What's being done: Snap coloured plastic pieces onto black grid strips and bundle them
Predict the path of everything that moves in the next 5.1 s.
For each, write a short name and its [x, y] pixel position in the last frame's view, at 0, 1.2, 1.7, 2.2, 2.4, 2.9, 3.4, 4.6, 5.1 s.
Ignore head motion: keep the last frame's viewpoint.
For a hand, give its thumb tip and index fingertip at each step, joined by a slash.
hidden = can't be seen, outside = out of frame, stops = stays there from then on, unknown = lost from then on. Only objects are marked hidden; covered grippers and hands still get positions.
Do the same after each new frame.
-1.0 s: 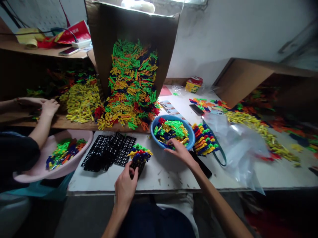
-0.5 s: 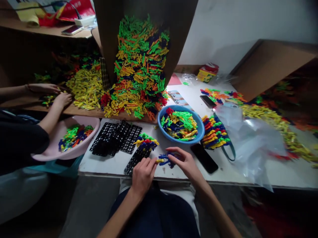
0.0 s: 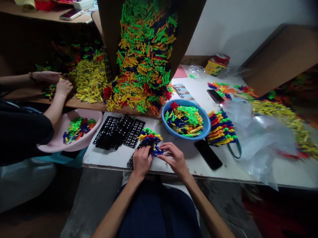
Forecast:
black grid strip: [143, 149] [149, 149] stops
dark blue plastic piece: [156, 150] [151, 140] [155, 136] [155, 136] [155, 136] [155, 136] [155, 136] hidden hidden
orange plastic piece: hidden hidden hidden [196, 131] [201, 133] [183, 140] [171, 139] [156, 149] [156, 150]
green plastic piece: hidden hidden hidden hidden hidden [174, 113] [135, 123] [148, 141] [147, 137]
left hand: [150, 152]/[151, 148] [148, 163]/[148, 155] [169, 111]/[173, 113] [174, 106]/[173, 109] [167, 118]/[166, 118] [173, 112]/[170, 113] [145, 125]/[142, 124] [148, 141]/[149, 142] [149, 141]/[148, 140]
right hand: [158, 156]/[159, 151] [183, 131]/[179, 128] [182, 124]/[182, 124] [200, 142]/[200, 142] [200, 144]/[196, 143] [176, 145]/[174, 143] [162, 146]/[163, 143] [153, 151]/[152, 149] [153, 152]/[152, 149]

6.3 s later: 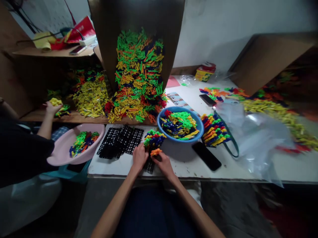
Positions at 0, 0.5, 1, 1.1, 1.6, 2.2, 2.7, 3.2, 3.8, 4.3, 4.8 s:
orange plastic piece: [156, 153] [156, 152] [151, 146] [151, 145] [150, 146] [151, 143] [152, 144] [156, 148] [157, 146] [156, 148] [156, 149]
green plastic piece: hidden hidden hidden hidden hidden hidden hidden [188, 120] [176, 157] [164, 154] [163, 153]
left hand: [146, 148]/[148, 146] [155, 157]/[155, 154] [151, 148]/[150, 149] [152, 147]/[150, 147] [152, 149]/[150, 146] [151, 149]/[149, 151] [152, 150]/[150, 152] [153, 159]/[152, 155] [165, 161]/[165, 153] [159, 156]/[158, 155] [158, 157]/[157, 158]
right hand: [152, 156]/[153, 154] [155, 157]/[152, 154] [157, 158]/[154, 153] [158, 159]/[154, 154] [158, 160]/[153, 154] [155, 139]/[153, 140] [158, 140]/[157, 140] [192, 121]/[188, 118] [178, 157]/[178, 156] [167, 155]/[164, 150] [165, 154]/[162, 149]

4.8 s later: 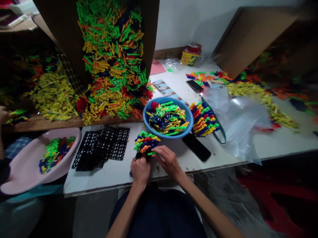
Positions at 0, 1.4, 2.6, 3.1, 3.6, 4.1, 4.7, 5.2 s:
black grid strip: [143, 153] [144, 161] [143, 159] [144, 157] [144, 158] [144, 160] [145, 158] [144, 158]
dark blue plastic piece: hidden [144, 117] [137, 157] [137, 150] [139, 152] hidden hidden hidden
green plastic piece: hidden [166, 128] [155, 175] [151, 173] [146, 170] [145, 154] [147, 154] [142, 154]
left hand: [147, 158]/[146, 158] [142, 122]/[140, 118] [140, 156]/[137, 154] [139, 154]/[138, 152] [145, 178]/[145, 171] [144, 160]/[142, 162] [145, 157]/[143, 157] [142, 159]/[141, 158]
right hand: [153, 156]/[150, 152] [169, 131]/[169, 132] [149, 175]/[146, 172] [146, 173]/[143, 169] [146, 177]/[141, 165] [158, 158]/[153, 152] [157, 157]/[152, 151] [145, 153]/[143, 152]

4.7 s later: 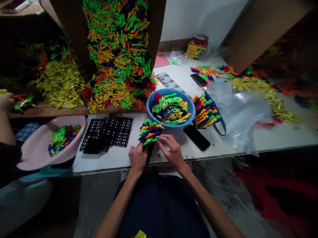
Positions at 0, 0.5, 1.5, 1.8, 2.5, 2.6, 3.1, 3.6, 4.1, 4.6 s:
yellow plastic piece: hidden hidden [174, 110] [185, 97] [160, 153] [157, 150] [156, 146] [154, 146] [153, 144] [152, 143]
left hand: [148, 144]/[146, 144] [145, 146]/[144, 146] [139, 155]/[139, 153] [139, 156]/[140, 152] [152, 154]/[155, 150] [151, 152]/[153, 147] [150, 149]/[150, 146] [150, 148]/[149, 147] [149, 149]/[151, 149] [152, 149]/[151, 153]
right hand: [160, 142]/[155, 137] [148, 138]/[147, 138] [175, 111]/[173, 107] [183, 98]/[182, 98] [163, 149]/[162, 157] [162, 148]/[162, 147] [161, 150]/[155, 142] [159, 146]/[154, 141] [159, 143]/[154, 138] [158, 143]/[153, 139]

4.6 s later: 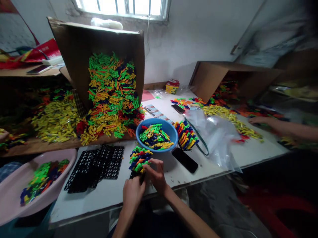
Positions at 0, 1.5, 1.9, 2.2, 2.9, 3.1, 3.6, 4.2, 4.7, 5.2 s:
red plastic piece: [145, 128] [115, 175] [126, 180] [128, 175] [132, 165] [133, 166] [130, 172] stops
green plastic piece: hidden [168, 130] [160, 163] [150, 174] [139, 186] [139, 185] [149, 180] [152, 202] [141, 184] [136, 180]
left hand: [143, 178]/[143, 183] [118, 180]/[119, 176] [130, 179]/[130, 177] [132, 174]/[132, 173] [134, 170]/[134, 169] [135, 170]/[136, 167] [130, 179]/[126, 173] [150, 225]/[155, 223] [140, 189]/[138, 194] [135, 181]/[134, 181]
right hand: [148, 169]/[143, 166] [166, 134]/[168, 131] [157, 169]/[159, 164] [148, 181]/[149, 176] [141, 192]/[140, 187] [140, 192]/[139, 186] [146, 186]/[145, 182] [149, 207]/[146, 207] [144, 185]/[142, 178] [146, 171]/[143, 167]

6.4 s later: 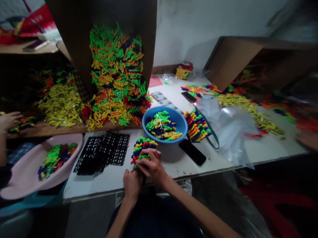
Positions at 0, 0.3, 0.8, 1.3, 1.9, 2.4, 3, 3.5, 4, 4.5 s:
yellow plastic piece: hidden [168, 133] [170, 130] [168, 135] [129, 176] [132, 166] [135, 161] stops
yellow plastic piece: hidden [171, 132] [173, 131] [182, 136] [168, 165] [161, 169] [158, 170] [153, 166] [149, 164] [150, 164]
left hand: [138, 170]/[140, 173] [137, 176]/[136, 169] [143, 182]/[145, 176] [154, 151]/[154, 136] [135, 180]/[135, 180] [135, 167]/[135, 166] [135, 172]/[132, 168] [145, 171]/[146, 169] [146, 168]/[147, 167] [146, 169]/[146, 164]
right hand: [138, 164]/[137, 163] [163, 137]/[163, 132] [168, 132]/[168, 126] [176, 141]/[174, 128] [161, 168]/[167, 163] [156, 171]/[160, 163] [154, 172]/[156, 169] [151, 171]/[152, 162] [152, 168]/[149, 163] [151, 166]/[147, 162]

